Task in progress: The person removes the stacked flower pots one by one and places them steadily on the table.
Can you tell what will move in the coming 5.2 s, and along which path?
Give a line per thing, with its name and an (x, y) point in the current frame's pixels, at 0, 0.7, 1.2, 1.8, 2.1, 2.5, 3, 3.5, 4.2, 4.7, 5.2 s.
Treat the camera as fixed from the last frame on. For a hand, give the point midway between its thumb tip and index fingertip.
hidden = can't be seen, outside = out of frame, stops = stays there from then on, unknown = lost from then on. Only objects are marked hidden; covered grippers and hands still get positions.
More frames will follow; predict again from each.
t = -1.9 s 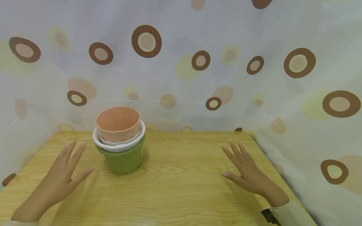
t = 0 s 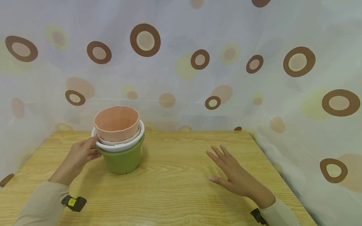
right hand: (212, 163) (206, 161) (193, 158) (182, 149) (177, 143) (168, 139) (156, 136) (143, 131) (133, 125) (130, 127) (132, 129)

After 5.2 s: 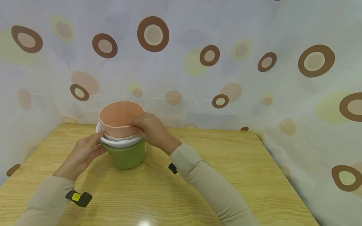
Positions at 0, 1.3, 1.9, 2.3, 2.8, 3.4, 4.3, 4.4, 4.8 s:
peach plastic flower pot: (120, 120) (120, 120) (120, 119) (120, 117) (121, 115) (121, 113) (123, 109) stops
right hand: (137, 127) (138, 127) (136, 126) (137, 124) (137, 120) (137, 118) (140, 113) (140, 113) (142, 111)

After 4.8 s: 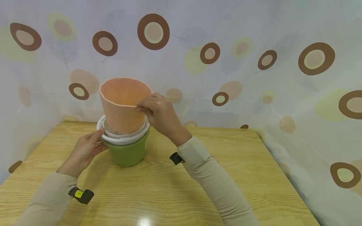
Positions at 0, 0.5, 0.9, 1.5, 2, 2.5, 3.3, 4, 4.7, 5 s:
peach plastic flower pot: (124, 105) (126, 105) (133, 104) (148, 104) (162, 106) (171, 108) (185, 112) (198, 118) (213, 125) (221, 126)
right hand: (142, 109) (144, 107) (149, 108) (162, 109) (175, 111) (183, 113) (196, 118) (208, 124) (223, 130) (231, 130)

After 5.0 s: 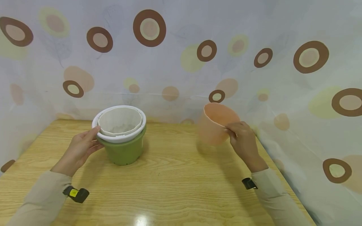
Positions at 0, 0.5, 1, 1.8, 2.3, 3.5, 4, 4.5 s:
peach plastic flower pot: (217, 124) (229, 125) (238, 132) (240, 138) (240, 141) (240, 144) stops
right hand: (227, 128) (242, 129) (248, 134) (250, 141) (251, 144) (250, 148) stops

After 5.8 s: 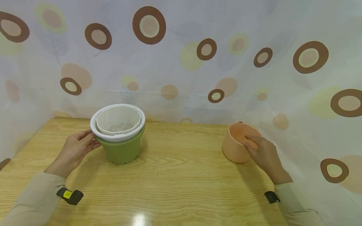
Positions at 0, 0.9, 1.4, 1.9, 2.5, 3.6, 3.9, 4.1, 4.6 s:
right hand: (245, 139) (235, 131) (230, 130) (225, 128) (214, 128) (187, 127) (182, 127) (178, 126) (167, 126)

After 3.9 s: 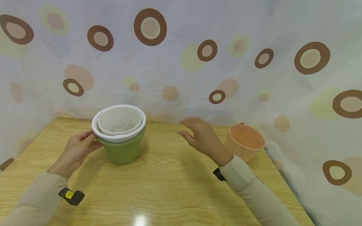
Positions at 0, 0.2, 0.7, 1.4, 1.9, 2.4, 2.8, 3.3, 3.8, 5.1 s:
right hand: (183, 127) (179, 127) (167, 127) (155, 127) (148, 127) (142, 127) (137, 127) (133, 128) stops

